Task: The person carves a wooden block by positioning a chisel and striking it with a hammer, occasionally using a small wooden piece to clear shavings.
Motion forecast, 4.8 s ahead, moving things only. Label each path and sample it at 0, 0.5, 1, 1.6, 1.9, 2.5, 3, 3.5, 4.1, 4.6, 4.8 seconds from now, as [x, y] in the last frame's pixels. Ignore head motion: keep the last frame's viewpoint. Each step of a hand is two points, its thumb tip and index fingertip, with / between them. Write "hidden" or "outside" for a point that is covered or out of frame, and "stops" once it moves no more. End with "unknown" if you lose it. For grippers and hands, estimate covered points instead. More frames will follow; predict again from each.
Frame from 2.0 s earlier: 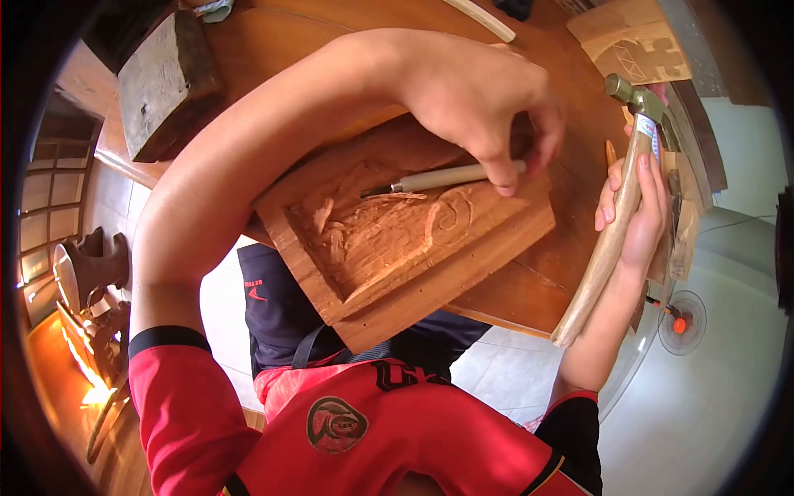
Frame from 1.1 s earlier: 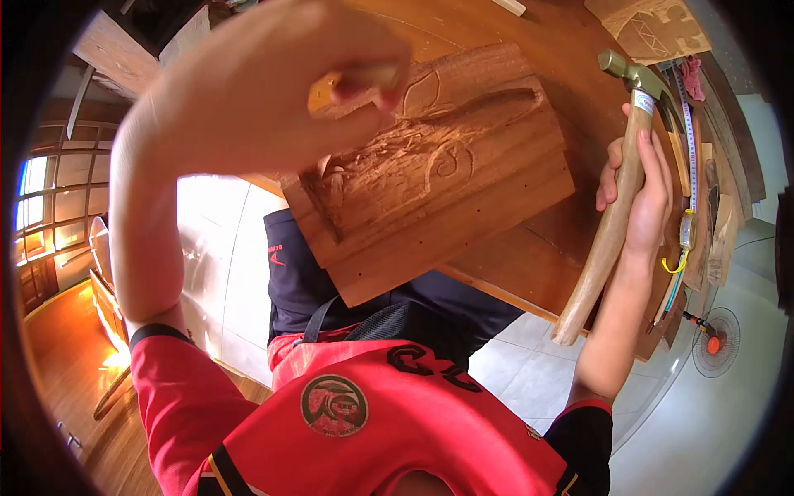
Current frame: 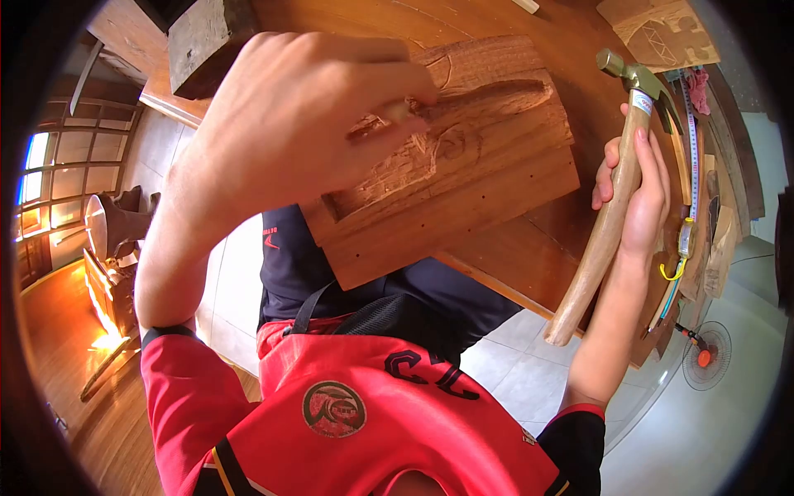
wood-handled chisel: [387, 117] [367, 116] [355, 126] [399, 115] [408, 122] [373, 53] [489, 83] [497, 84] [488, 87] [481, 95] [471, 92]
claw hammer: [619, 198] [617, 198] [614, 198] [616, 195] [613, 195] [608, 199] [606, 202] [610, 192] [614, 186] [634, 187] [651, 201]
left hand: [395, 121]/[418, 96] [374, 131]/[392, 112] [367, 138]/[388, 121] [384, 133]/[400, 108] [382, 131]/[397, 110] [388, 59]/[397, 37] [534, 76]/[574, 58] [541, 69]/[568, 73] [546, 54]/[540, 71] [529, 68]/[531, 77] [505, 68]/[504, 70]

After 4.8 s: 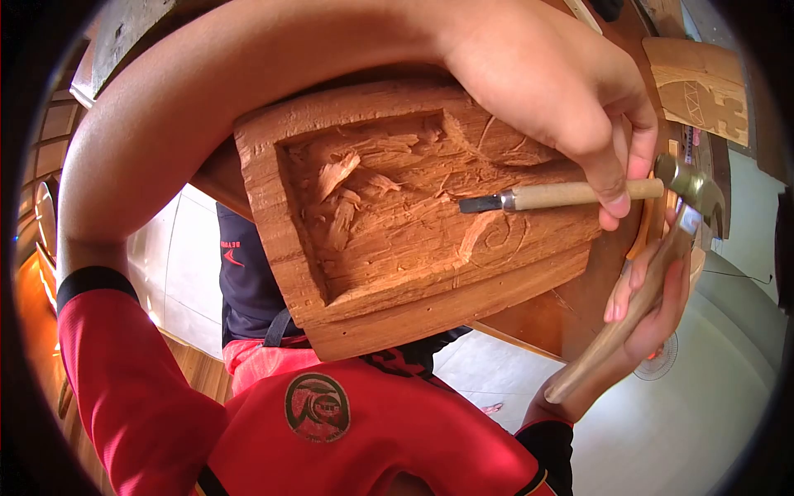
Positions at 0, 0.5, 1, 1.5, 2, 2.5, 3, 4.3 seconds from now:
wood-handled chisel: [562, 195] [552, 200] [549, 212] [525, 201] [524, 199] [515, 201] [504, 206] [500, 204]
claw hammer: [653, 283] [646, 323] [635, 319] [632, 320] [642, 302] [640, 304] [631, 313] [619, 305]
left hand: [627, 205]/[607, 178] [621, 217]/[599, 208] [597, 247]/[550, 220] [589, 220]/[564, 185] [575, 227]/[574, 188] [569, 219]/[580, 168] [596, 307]/[550, 170] [583, 279]/[545, 154]
right hand: [685, 257]/[668, 209] [673, 310]/[666, 258] [674, 294]/[664, 242] [673, 295]/[664, 243] [675, 262]/[661, 217] [672, 265]/[651, 218] [667, 272]/[647, 225] [669, 261]/[643, 216]

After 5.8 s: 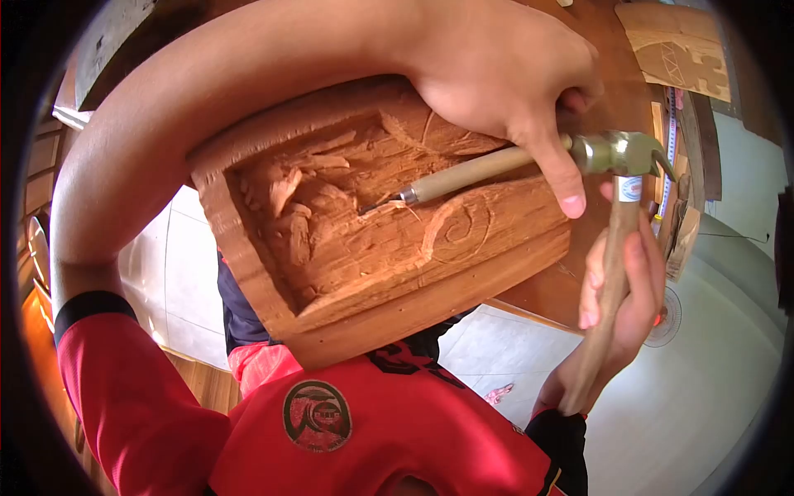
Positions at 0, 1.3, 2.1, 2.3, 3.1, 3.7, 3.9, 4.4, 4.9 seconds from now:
wood-handled chisel: [478, 170] [573, 116] [614, 143] [621, 125] [614, 154] [603, 147] [595, 144] [582, 146] [579, 151]
claw hammer: [617, 267] [607, 230] [607, 234] [619, 237] [635, 228] [670, 254] [677, 250] [686, 251] [683, 253]
left hand: [584, 225]/[530, 102] [618, 182]/[621, 119] [651, 172]/[618, 126] [658, 144]/[635, 107] [667, 178]/[645, 144] [650, 161]/[627, 129] [639, 157]/[607, 125] [624, 156]/[594, 123] [622, 165]/[601, 121]
right hand: [657, 223]/[622, 180] [642, 169]/[611, 134] [640, 168]/[610, 134] [663, 176]/[630, 145] [669, 180]/[639, 159] [697, 212]/[670, 176] [698, 206]/[670, 171] [704, 195]/[674, 166] [699, 193]/[666, 167]

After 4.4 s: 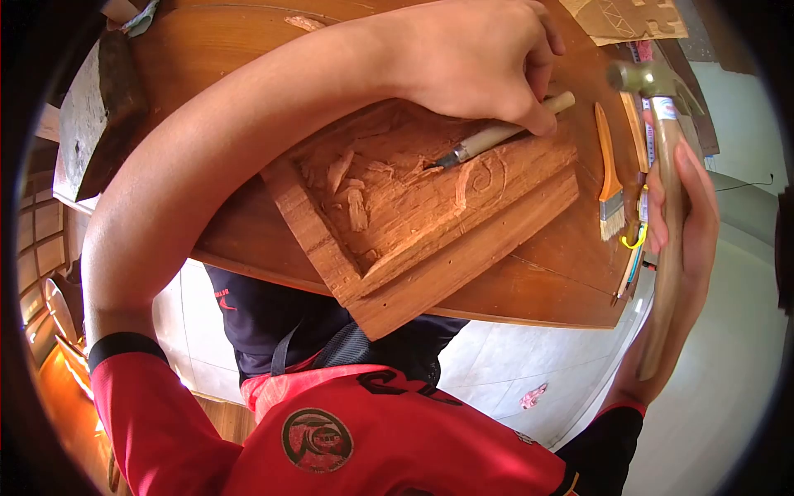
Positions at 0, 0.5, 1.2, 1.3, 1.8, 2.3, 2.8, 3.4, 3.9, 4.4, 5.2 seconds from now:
wood-handled chisel: [499, 134] [495, 140] [486, 146] [481, 149] [475, 147] [468, 149] [458, 152] [485, 145] [490, 151] [555, 108] [512, 153]
claw hammer: [671, 217] [667, 220] [647, 234] [642, 237] [625, 250] [654, 212] [614, 196] [604, 200] [598, 202] stops
left hand: [551, 130]/[507, 105] [550, 140]/[515, 100] [540, 84]/[530, 90] [536, 85]/[530, 91] [528, 98]/[500, 103] [548, 124]/[500, 99] [531, 126]/[475, 99] [567, 152]/[513, 133] [573, 151]/[535, 116] [618, 150]/[555, 116] [585, 150]/[527, 120]
right hand: [676, 146]/[638, 125] [669, 146]/[628, 128] [656, 166]/[617, 144] [657, 170]/[617, 149] [643, 191]/[612, 166] [673, 141]/[637, 109] [636, 134]/[602, 107] [623, 132]/[590, 110] [618, 131]/[589, 119] [615, 131]/[592, 134] [615, 133]/[584, 112]

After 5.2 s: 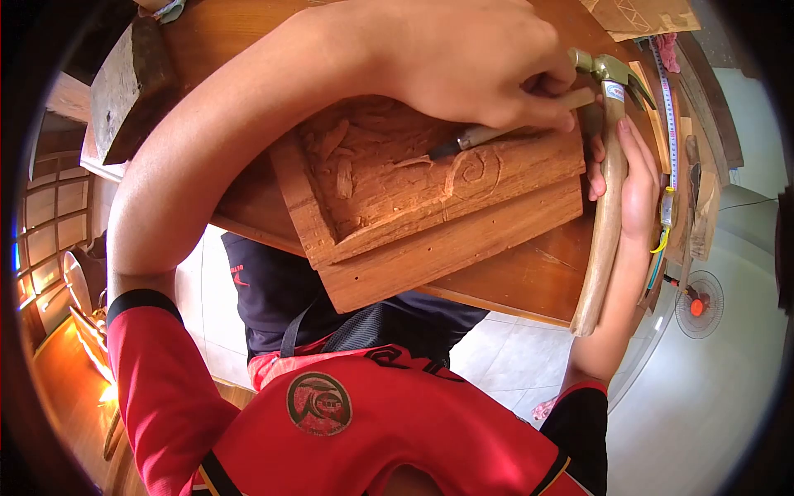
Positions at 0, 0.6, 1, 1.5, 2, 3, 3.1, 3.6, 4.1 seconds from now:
wood-handled chisel: [509, 125] [497, 131] [506, 142] [504, 149] [496, 152] [482, 152] [484, 154] [500, 139] [546, 156]
claw hammer: [610, 192] [681, 231] [669, 261] [663, 297] [658, 285] [656, 282] [642, 282] [637, 186] [621, 197]
carved wooden block: [424, 186] [424, 186] [424, 186] [424, 186] [424, 186] [424, 186] [424, 186] [418, 177] [407, 178]
left hand: [580, 118]/[525, 95] [573, 121]/[508, 96] [597, 145]/[541, 127] [588, 154]/[531, 153] [570, 159]/[515, 139] [550, 164]/[492, 158] [566, 170]/[491, 172] [587, 167]/[507, 158] [584, 178]/[516, 151]
right hand: [627, 121]/[597, 102] [705, 176]/[674, 137] [697, 215]/[672, 165] [697, 255]/[675, 205] [704, 237]/[674, 189] [696, 236]/[676, 186] [682, 233]/[662, 183] [663, 129]/[632, 98] [644, 135]/[615, 106]

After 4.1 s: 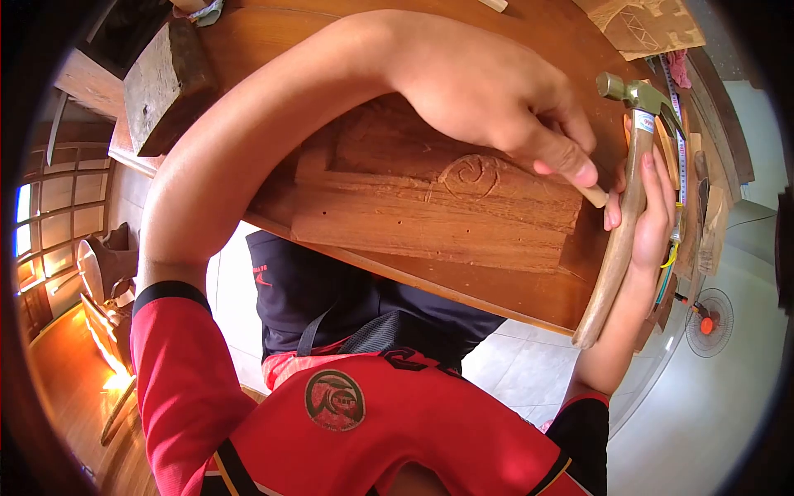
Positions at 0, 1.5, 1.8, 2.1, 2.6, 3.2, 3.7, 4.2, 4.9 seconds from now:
wood-handled chisel: [561, 171] outside [393, 136] [395, 134] [392, 136] [381, 135] [376, 128] [416, 151] [440, 118]
claw hammer: [630, 211] [625, 221] [619, 224] [617, 227] [615, 228] [609, 225] [608, 223] stops
carved wooden block: [434, 188] [452, 163] [452, 163] [452, 163] [452, 165] [450, 164] [454, 166] [455, 170] [447, 181]
left hand: [594, 190]/[535, 166] [329, 9]/outside [360, 123]/[436, 111] [372, 144]/[421, 133] [394, 140]/[407, 122] [371, 144]/[417, 111] [356, 142]/[398, 115] [376, 144]/[452, 140] [420, 141]/[432, 121]
right hand: [652, 152]/[626, 125] [647, 154]/[621, 136] [639, 151]/[614, 139] [636, 152]/[611, 150] [635, 152]/[609, 153] [625, 151]/[598, 147] [620, 149]/[595, 142] stops

